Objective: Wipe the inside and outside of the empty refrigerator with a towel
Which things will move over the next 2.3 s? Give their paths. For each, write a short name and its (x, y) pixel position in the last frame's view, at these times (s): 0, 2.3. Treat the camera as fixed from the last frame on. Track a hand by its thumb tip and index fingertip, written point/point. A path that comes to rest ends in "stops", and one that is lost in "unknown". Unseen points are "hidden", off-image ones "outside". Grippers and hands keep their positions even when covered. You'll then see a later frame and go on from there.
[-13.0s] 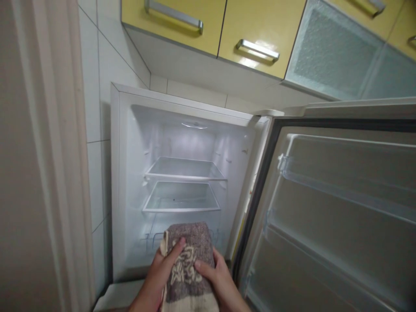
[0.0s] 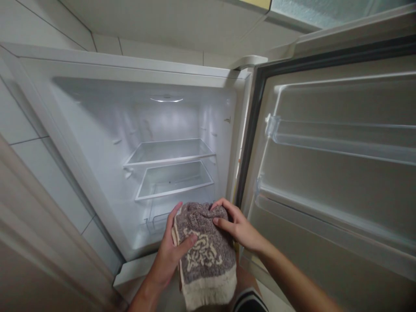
brown and beige patterned towel: (205, 254) (157, 184)
left hand: (194, 231)/(182, 208) (152, 274)/(166, 256)
right hand: (213, 221)/(212, 213) (143, 193)/(143, 186)

